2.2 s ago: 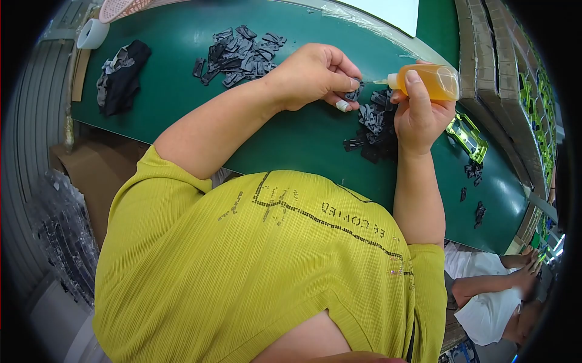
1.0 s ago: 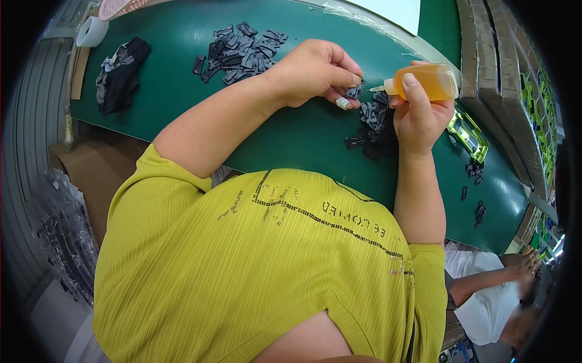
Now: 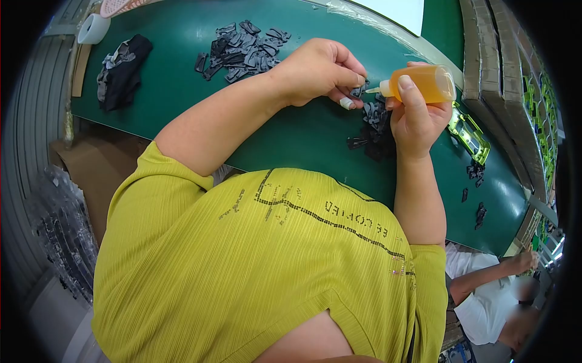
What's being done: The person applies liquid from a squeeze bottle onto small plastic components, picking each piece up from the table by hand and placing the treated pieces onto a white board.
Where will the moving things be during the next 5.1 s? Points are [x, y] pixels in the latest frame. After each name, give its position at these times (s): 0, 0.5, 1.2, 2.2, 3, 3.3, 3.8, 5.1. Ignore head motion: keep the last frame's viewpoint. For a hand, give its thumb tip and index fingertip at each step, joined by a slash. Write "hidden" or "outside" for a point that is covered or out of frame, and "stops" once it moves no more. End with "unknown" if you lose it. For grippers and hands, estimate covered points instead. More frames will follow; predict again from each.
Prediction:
squeeze bottle of amber liquid: [420, 85] [416, 83] [445, 85] [448, 87] [435, 83] [432, 82] [442, 88] [450, 86]
small dark plastic piece: [359, 90] [359, 89] outside hidden hidden hidden hidden hidden
small dark plastic piece: hidden hidden hidden [368, 67] [367, 85] [366, 85] [364, 89] [364, 77]
left hand: [364, 80]/[362, 78] [365, 80]/[362, 78] outside [372, 79]/[362, 73] [371, 85]/[367, 78] [370, 85]/[368, 78] [369, 82]/[367, 77] [365, 71]/[365, 66]
right hand: [403, 80]/[414, 67] [397, 79]/[409, 66] [437, 77]/[439, 65] [441, 81]/[441, 67] [421, 74]/[430, 66] [418, 73]/[426, 66] [429, 78]/[435, 69] [445, 79]/[446, 67]

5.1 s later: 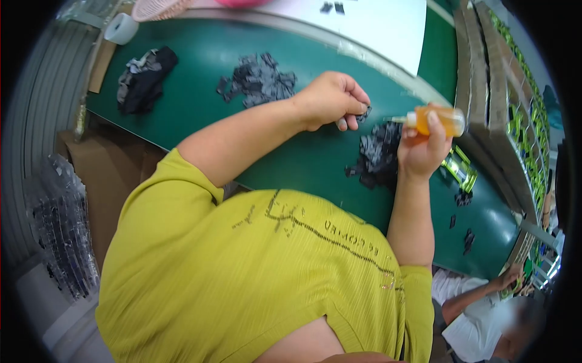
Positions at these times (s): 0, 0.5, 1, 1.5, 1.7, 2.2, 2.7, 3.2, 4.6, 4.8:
squeeze bottle of amber liquid: [436, 121] [435, 122] [430, 120] [431, 121] [429, 123] [418, 119] [414, 117] [419, 124] [436, 121] [433, 121]
small dark plastic piece: hidden hidden hidden [346, 106] [365, 120] [360, 124] [360, 125] [358, 124] [358, 121] [350, 31]
left hand: [365, 108]/[366, 104] [326, 1]/outside [294, 80]/[287, 65] [342, 115]/[344, 99] [367, 126]/[369, 119] [363, 122]/[363, 118] [363, 122]/[363, 118] [363, 117]/[363, 116] [361, 111]/[362, 108] [348, 29]/[347, 28]
right hand: [432, 115]/[435, 105] [431, 115]/[432, 104] [425, 114]/[426, 103] [426, 114]/[427, 103] [420, 114]/[425, 104] [403, 113]/[413, 105] [399, 111]/[409, 105] [406, 117]/[414, 108] [435, 115]/[434, 103] [430, 116]/[430, 104]

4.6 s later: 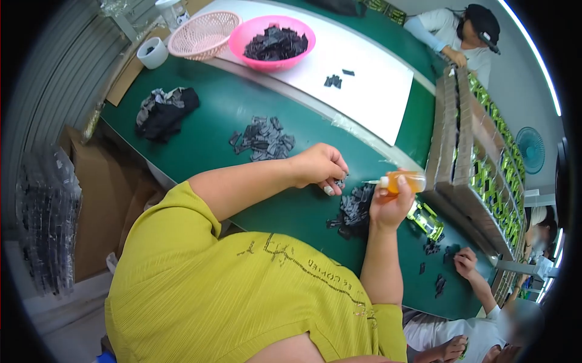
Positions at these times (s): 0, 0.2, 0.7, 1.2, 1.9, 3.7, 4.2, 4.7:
squeeze bottle of amber liquid: [404, 182] [401, 182] [400, 180] [396, 182] [398, 181] [391, 180] [394, 185] [385, 184]
small dark plastic piece: [341, 182] [344, 109] [324, 72] [324, 72] [324, 72] hidden hidden hidden
pile of dark gray plastic pieces: [264, 139] [264, 139] [264, 139] [293, 152] [301, 152] stops
left hand: [344, 175]/[345, 173] [343, 107]/[342, 105] [304, 100]/[298, 93] [298, 166]/[298, 128] [327, 139]/[317, 132] [349, 179]/[349, 176] stops
right hand: [402, 178]/[403, 168] [398, 179]/[400, 169] [398, 176]/[398, 166] [393, 177]/[394, 169] [396, 177]/[397, 168] [379, 176]/[390, 170] [385, 180]/[392, 173] [373, 179]/[383, 172]

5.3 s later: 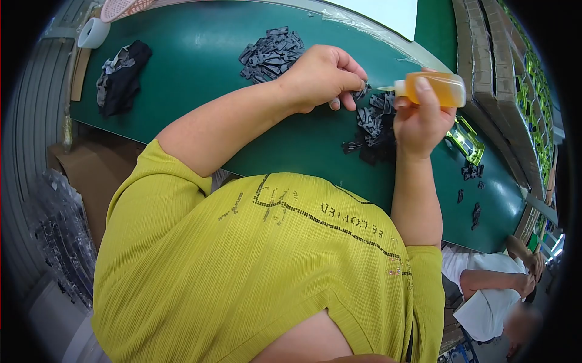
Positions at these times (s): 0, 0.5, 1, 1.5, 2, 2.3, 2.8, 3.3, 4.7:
squeeze bottle of amber liquid: [433, 89] [440, 88] [436, 88] [446, 91] [429, 85] [427, 84] [434, 87] [424, 88] [441, 89]
small dark plastic piece: [362, 92] outside stops
left hand: [364, 85]/[361, 80] outside [319, 64]/[317, 51] [365, 79]/[368, 72] [364, 94]/[366, 80] [363, 95]/[366, 81] [364, 94]/[366, 82] [364, 88]/[364, 77] outside
right hand: [422, 82]/[427, 71] [436, 82]/[435, 70] [430, 80]/[431, 70] [440, 83]/[440, 71] [415, 76]/[426, 70] [412, 75]/[422, 70] [420, 77]/[429, 73] [408, 83]/[418, 73] [435, 81]/[436, 70]

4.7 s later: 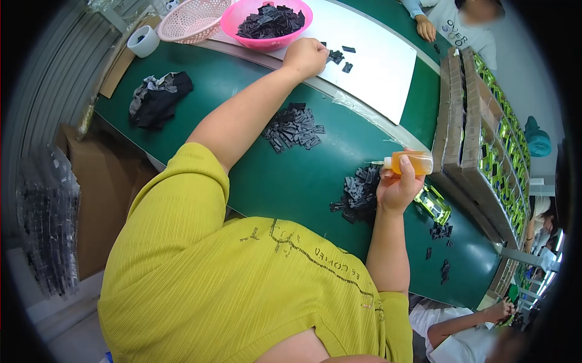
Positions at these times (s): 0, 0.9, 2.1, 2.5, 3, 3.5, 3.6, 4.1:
squeeze bottle of amber liquid: [410, 163] [412, 164] [407, 162] [397, 165] [392, 164] [404, 165] [414, 166] [411, 164]
small dark plastic piece: hidden [353, 152] [355, 161] [353, 162] [353, 162] [353, 162] [353, 161] [354, 66]
left hand: [327, 56]/[323, 53] [357, 147]/[354, 143] [355, 162]/[357, 156] [354, 159]/[355, 154] unknown
right hand: [406, 157]/[409, 149] [408, 159]/[411, 150] [398, 155]/[406, 150] [387, 160]/[395, 151] [380, 158]/[390, 150] [395, 160]/[402, 151] [408, 162]/[411, 151] [407, 160]/[409, 151]

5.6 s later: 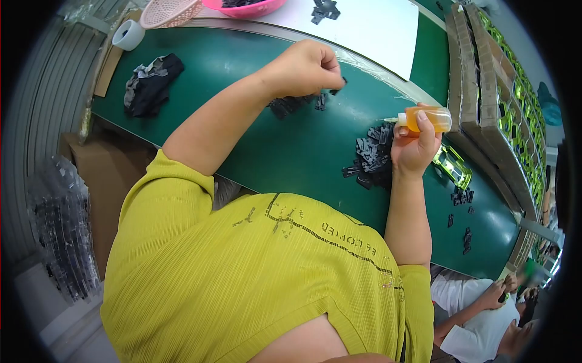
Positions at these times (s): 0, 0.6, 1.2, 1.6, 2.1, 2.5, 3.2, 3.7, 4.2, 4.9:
squeeze bottle of amber liquid: [426, 120] [428, 117] [419, 115] [426, 117] [413, 119] [410, 119] [430, 120] [429, 119] [425, 119] [418, 115]
small dark plastic piece: [338, 86] [369, 118] [368, 119] [368, 120] [367, 118] [367, 119] [368, 111] hidden hidden hidden
small dark plastic piece: hidden hidden hidden hidden hidden hidden hidden hidden [341, 98] [365, 121]
left hand: [339, 85]/[332, 82] [369, 121]/[370, 114] [369, 121]/[369, 114] [370, 121]/[369, 115] [368, 118]/[368, 112] [368, 119]/[367, 112] [368, 111]/[370, 105] [340, 43]/[334, 36] [336, 105]/[332, 90] [363, 123]/[364, 117]
right hand: [422, 114]/[424, 105] [419, 110]/[425, 106] [407, 109]/[416, 105] [414, 110]/[422, 106] [400, 115]/[408, 106] [396, 114]/[405, 106] [428, 113]/[426, 104] [424, 112]/[426, 103] [420, 114]/[422, 104] [405, 110]/[415, 104]

